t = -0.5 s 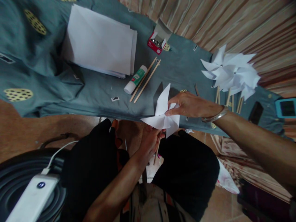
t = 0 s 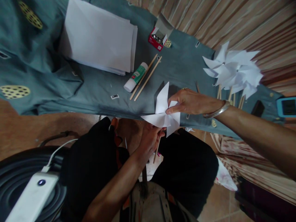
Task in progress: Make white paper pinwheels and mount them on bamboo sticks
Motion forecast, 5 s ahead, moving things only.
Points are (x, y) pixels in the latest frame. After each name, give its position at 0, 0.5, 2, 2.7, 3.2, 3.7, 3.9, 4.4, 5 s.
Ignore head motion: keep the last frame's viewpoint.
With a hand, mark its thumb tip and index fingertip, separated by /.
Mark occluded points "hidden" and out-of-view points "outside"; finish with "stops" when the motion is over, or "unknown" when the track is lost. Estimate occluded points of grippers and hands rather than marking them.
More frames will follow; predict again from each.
right hand: (165, 111)/(174, 112) (167, 112)/(170, 112) (166, 111)/(170, 112) (165, 110)/(175, 112) (153, 92)/(148, 74) (144, 100)/(140, 76) (143, 99)/(139, 78) (141, 101)/(136, 80) (140, 101)/(138, 76)

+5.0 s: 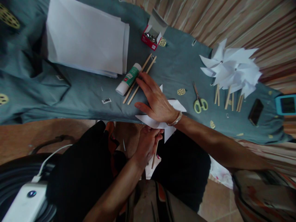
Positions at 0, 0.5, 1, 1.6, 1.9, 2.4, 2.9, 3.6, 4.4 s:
white paper pinwheel: (162, 120) (162, 120) (162, 119) (161, 120) (161, 119) (162, 120) (163, 121) (164, 117) (174, 114)
left hand: (164, 128)/(160, 126) (163, 128)/(160, 127) (163, 129)/(158, 127) (163, 128)/(159, 127) (163, 128)/(159, 126) (163, 128)/(159, 126) (164, 129)/(159, 126) (166, 130)/(160, 124) (175, 133)/(164, 122)
right hand: (133, 106)/(131, 79) (131, 109)/(128, 77) (132, 108)/(130, 80) (132, 109)/(129, 80) (134, 109)/(130, 81) (134, 111)/(130, 83) (139, 104)/(134, 79) (158, 87)/(142, 76) (200, 103)/(203, 84)

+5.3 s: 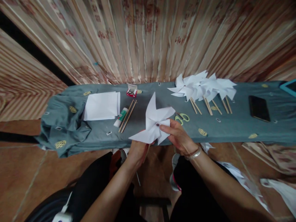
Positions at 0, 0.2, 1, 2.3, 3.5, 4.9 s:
white paper pinwheel: (157, 124) (158, 123) (155, 123) (155, 124) (152, 132) (150, 135)
bamboo stick: (153, 144) (151, 145) (147, 148) (146, 154) (149, 166) (150, 165)
left hand: (154, 133)/(151, 131) (155, 131)/(153, 132) (153, 134)/(151, 134) (156, 136)/(152, 134) (153, 140)/(150, 136) (154, 141)/(150, 136)
right hand: (159, 127)/(157, 122) (159, 124)/(159, 121) (155, 123)/(156, 124) (155, 123)/(155, 126) (152, 114)/(151, 109) (129, 122)/(134, 113)

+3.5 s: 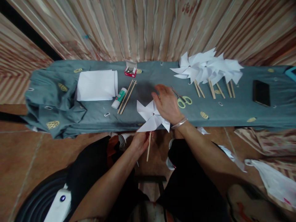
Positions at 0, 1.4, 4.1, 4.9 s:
right hand: (154, 93)/(153, 88) (129, 102)/(133, 94) (130, 103)/(133, 96) (137, 92)/(133, 94)

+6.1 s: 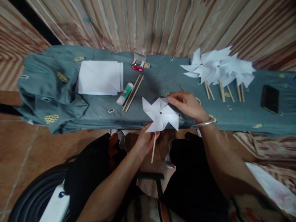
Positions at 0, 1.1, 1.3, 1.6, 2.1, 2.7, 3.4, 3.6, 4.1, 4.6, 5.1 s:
white paper pinwheel: (160, 113) (159, 120) (159, 121) (159, 120) (163, 120) (208, 125) (206, 123) (205, 124) (203, 123) (198, 122) (197, 122)
bamboo stick: (154, 148) (156, 152) (155, 153) (155, 152) (153, 149) (190, 94) (184, 102) (183, 103) (184, 105) (186, 106) (187, 106)
left hand: (158, 126)/(156, 121) (163, 117)/(163, 113) (162, 116)/(162, 113) (165, 119)/(162, 113) (165, 118)/(161, 112) (186, 103)/(180, 102) (177, 114)/(177, 112) (174, 114)/(175, 112) (174, 114)/(174, 114) (178, 114)/(174, 116) (181, 114)/(173, 117)
right hand: (167, 99)/(167, 102) (164, 119)/(161, 108) (162, 121)/(159, 107) (161, 122)/(158, 107) (168, 122)/(166, 103) (227, 125)/outside (220, 118)/(259, 87) (220, 121)/(266, 83) (216, 118)/(260, 86) (213, 117)/(230, 93) (210, 117)/(219, 97)

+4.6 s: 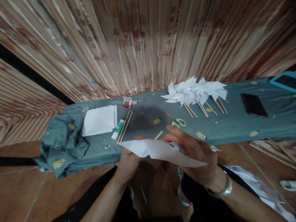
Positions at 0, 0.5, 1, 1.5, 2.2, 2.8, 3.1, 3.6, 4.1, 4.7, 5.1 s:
white paper pinwheel: (163, 151) (162, 151) (163, 152) (162, 152) (162, 149) (155, 135) (150, 144) (150, 148) stops
bamboo stick: (158, 136) (158, 137) (158, 137) (158, 137) (157, 137) (148, 156) (143, 171) (145, 186) (148, 186) stops
left hand: (152, 145)/(150, 147) (153, 145)/(149, 147) (151, 145)/(149, 148) (150, 146)/(149, 148) (152, 150)/(147, 147) (149, 149)/(150, 151) (149, 158)/(148, 161) (153, 161)/(150, 162) stops
right hand: (169, 146)/(164, 131) (169, 146)/(164, 133) (168, 145)/(166, 128) (167, 145)/(166, 129) (168, 146)/(166, 126) (158, 137)/(159, 128) (152, 144)/(149, 134) (152, 146)/(148, 140) (152, 145)/(150, 141) (152, 145)/(150, 142) (153, 145)/(152, 143)

